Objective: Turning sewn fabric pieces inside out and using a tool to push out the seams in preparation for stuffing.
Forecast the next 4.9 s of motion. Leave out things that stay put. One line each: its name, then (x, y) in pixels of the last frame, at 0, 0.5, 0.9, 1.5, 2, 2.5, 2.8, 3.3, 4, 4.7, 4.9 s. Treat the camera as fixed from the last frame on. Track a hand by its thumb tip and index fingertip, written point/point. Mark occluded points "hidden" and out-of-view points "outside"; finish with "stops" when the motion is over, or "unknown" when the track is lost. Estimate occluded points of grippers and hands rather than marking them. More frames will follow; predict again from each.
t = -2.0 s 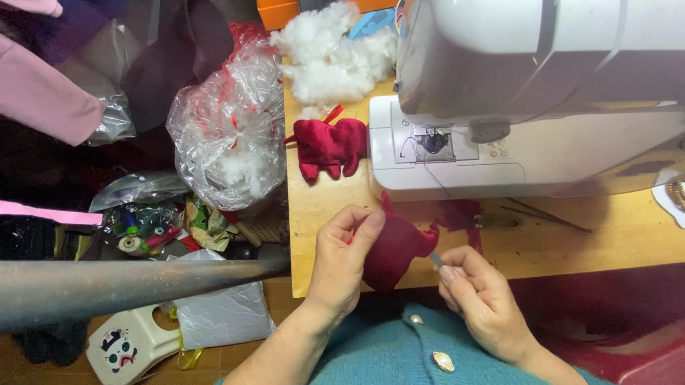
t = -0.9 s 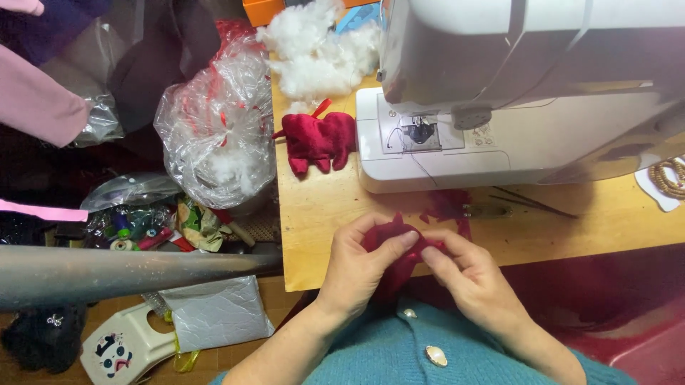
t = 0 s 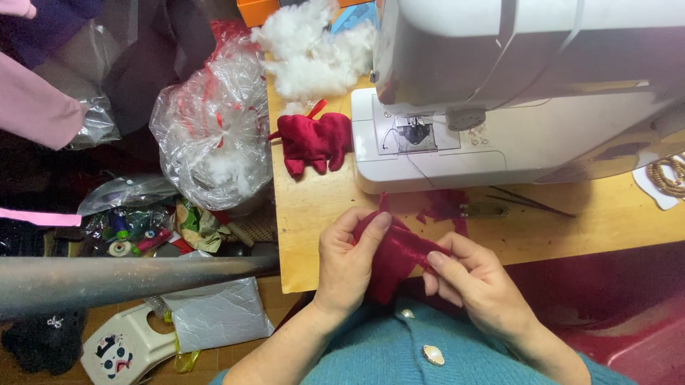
red velvet sewn piece: (396, 253) (389, 245) (396, 246) (414, 253) (405, 245) (409, 241) (409, 256) (408, 240) (414, 234) (406, 235) (396, 228)
left hand: (385, 218)/(390, 224) (382, 234)/(370, 209) (397, 242)/(385, 214) (417, 251)/(413, 216) (393, 238)/(390, 225) (413, 238)/(406, 235) (419, 252)/(404, 258) (412, 248)/(404, 236) (418, 240)/(422, 234) (411, 230)/(408, 225) (381, 216)/(381, 209)
right hand: (432, 256)/(431, 269) (444, 269)/(424, 263) (435, 263)/(431, 271) (428, 269)/(420, 263) (435, 257)/(439, 262) (430, 255)/(429, 254) (422, 264)/(407, 247) (425, 260)/(412, 260) (434, 251)/(429, 243) (424, 252)/(413, 247) (429, 247)/(421, 252)

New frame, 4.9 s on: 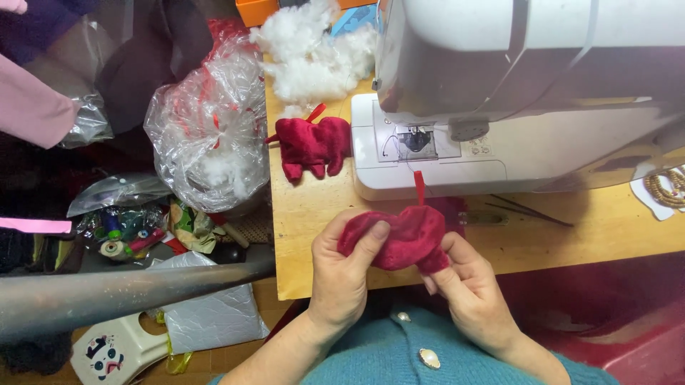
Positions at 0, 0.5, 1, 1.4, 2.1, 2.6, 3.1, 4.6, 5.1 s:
red velvet sewn piece: (398, 238) (408, 232) (410, 232) (408, 231) (404, 232) (409, 250) (421, 227) (415, 240) (413, 241)
left hand: (384, 227)/(383, 220) (396, 227)/(395, 222) (402, 228)/(397, 239) (402, 223)/(395, 225) (425, 240)/(427, 215) (386, 227)/(395, 198) (417, 238)/(408, 233) (408, 236)/(407, 236) (402, 232)/(387, 243)
right hand: (431, 258)/(423, 263) (439, 254)/(425, 236) (436, 253)/(420, 231) (427, 253)/(415, 213) (427, 257)/(409, 223) (427, 261)/(412, 264) (439, 256)/(428, 245) (434, 260)/(424, 253) (440, 261)/(427, 244)

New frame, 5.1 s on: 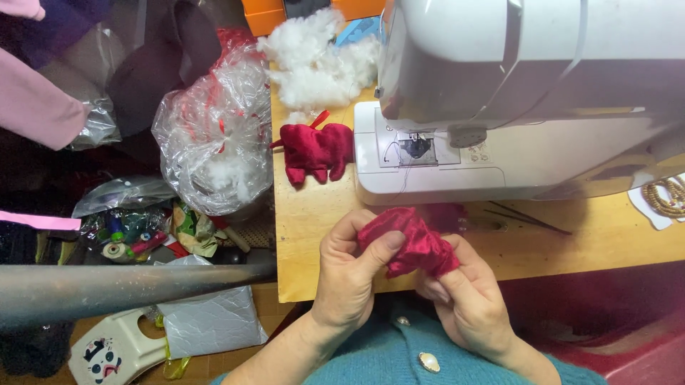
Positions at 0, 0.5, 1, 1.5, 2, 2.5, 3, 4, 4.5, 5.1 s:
red velvet sewn piece: (411, 244) (402, 249) (398, 246) (412, 250) (396, 246) (397, 243) (413, 249) (410, 246) (393, 233) (405, 238)
left hand: (400, 235)/(386, 245) (394, 231)/(394, 223) (385, 226)/(386, 219) (408, 241)/(399, 251) (384, 221)/(387, 228) (381, 220)/(387, 225) (412, 240)/(410, 242) (410, 233)/(406, 249) (377, 208)/(376, 207) (401, 224)/(395, 221)
right hand: (438, 264)/(426, 248) (431, 267)/(419, 258) (427, 264)/(414, 257) (428, 267)/(418, 256) (429, 269)/(416, 259) (432, 270)/(421, 250) (436, 270)/(424, 258) (428, 274)/(401, 266) (427, 274)/(398, 261) (421, 270)/(397, 263)

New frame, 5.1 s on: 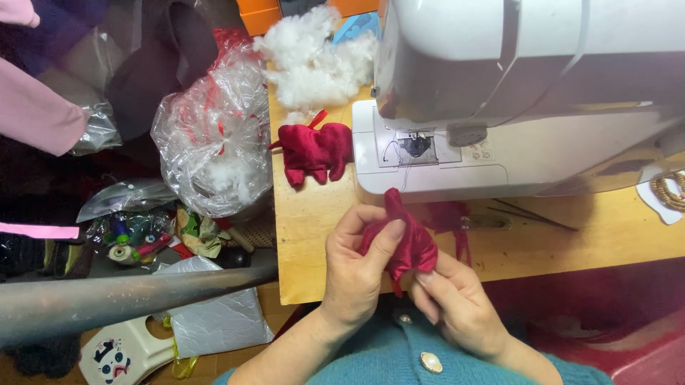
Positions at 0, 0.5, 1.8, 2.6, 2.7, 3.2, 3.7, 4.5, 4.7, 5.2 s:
left hand: (400, 226)/(393, 223) (394, 222)/(387, 226) (412, 229)/(404, 235) (395, 227)/(391, 194) (388, 217)/(385, 219) (388, 220)/(381, 219) (384, 213)/(381, 221) (387, 216)/(385, 220) (384, 208)/(385, 194) (394, 226)/(393, 210)
right hand: (422, 271)/(398, 265) (417, 275)/(390, 260) (418, 280)/(398, 283) (428, 271)/(404, 241) (433, 270)/(408, 248) (419, 266)/(395, 242) (430, 268)/(408, 249) (407, 270)/(385, 258) (419, 263)/(393, 245) (432, 267)/(414, 278)

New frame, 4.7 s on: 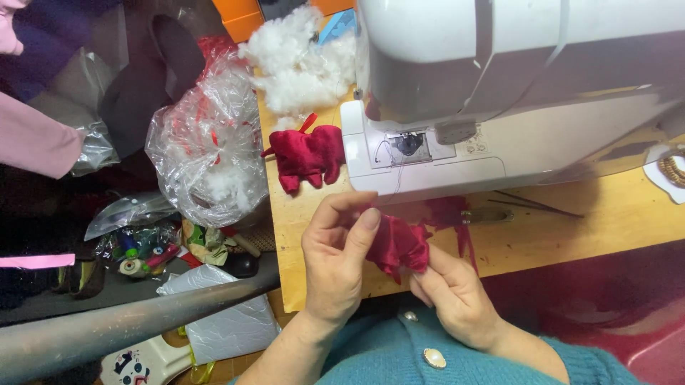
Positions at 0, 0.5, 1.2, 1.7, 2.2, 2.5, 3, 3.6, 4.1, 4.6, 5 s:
red velvet sewn piece: (396, 244) (390, 239) (375, 244) (365, 238) (380, 249) (380, 245) (369, 246) (373, 255) (400, 263) (402, 277) (404, 285)
flat metal tweezers: hidden (420, 253) (420, 262) (408, 256) (415, 265) (419, 255) (411, 256) (423, 261) (444, 259) (448, 273) hidden
left hand: (374, 214)/(375, 200) (387, 232)/(386, 215) (380, 236)/(384, 229) (361, 226)/(368, 217) (387, 247)/(389, 243) (374, 236)/(377, 237) (367, 229)/(369, 225) (381, 238)/(389, 235) (396, 258)/(410, 249) (408, 261)/(411, 270) (415, 272)/(419, 266)
right hand: (417, 266)/(390, 249) (431, 268)/(414, 280) (434, 277)/(416, 284) (425, 273)/(410, 289) (424, 272)/(409, 288) (432, 269)/(417, 286) (433, 275)/(421, 291) (444, 277)/(431, 289) (454, 275)/(435, 282) (462, 284)/(445, 288) (462, 284)/(434, 260)

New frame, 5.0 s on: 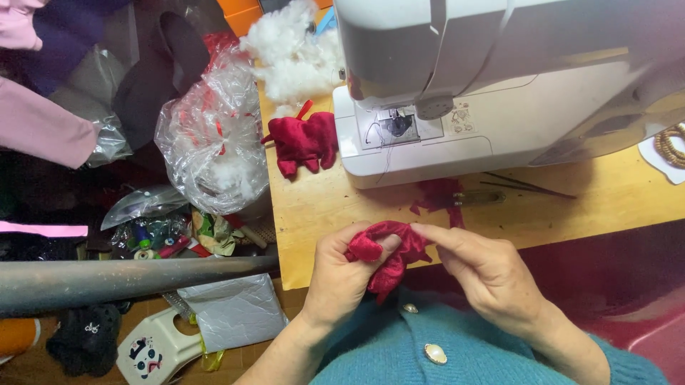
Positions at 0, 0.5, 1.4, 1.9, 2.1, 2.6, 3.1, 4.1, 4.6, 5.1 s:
red velvet sewn piece: (387, 253) (383, 247) (404, 240) (398, 239) (396, 238) (397, 234) (393, 235) (384, 224) stops
left hand: (396, 240)/(401, 236) (392, 236)/(398, 233) (413, 234)/(408, 237) (399, 225)/(400, 224) (395, 224)/(398, 226) (401, 232)/(399, 237) (396, 221)/(389, 227) (378, 201)/(379, 205) stops
right hand: (443, 253)/(416, 230) (459, 243)/(428, 225) (439, 238)/(434, 238) (426, 243)/(417, 238) (423, 247)/(415, 258) (417, 240)/(398, 247) (414, 252)/(396, 263) (412, 244)/(417, 270) (419, 249)/(402, 261) (418, 245)/(397, 251)

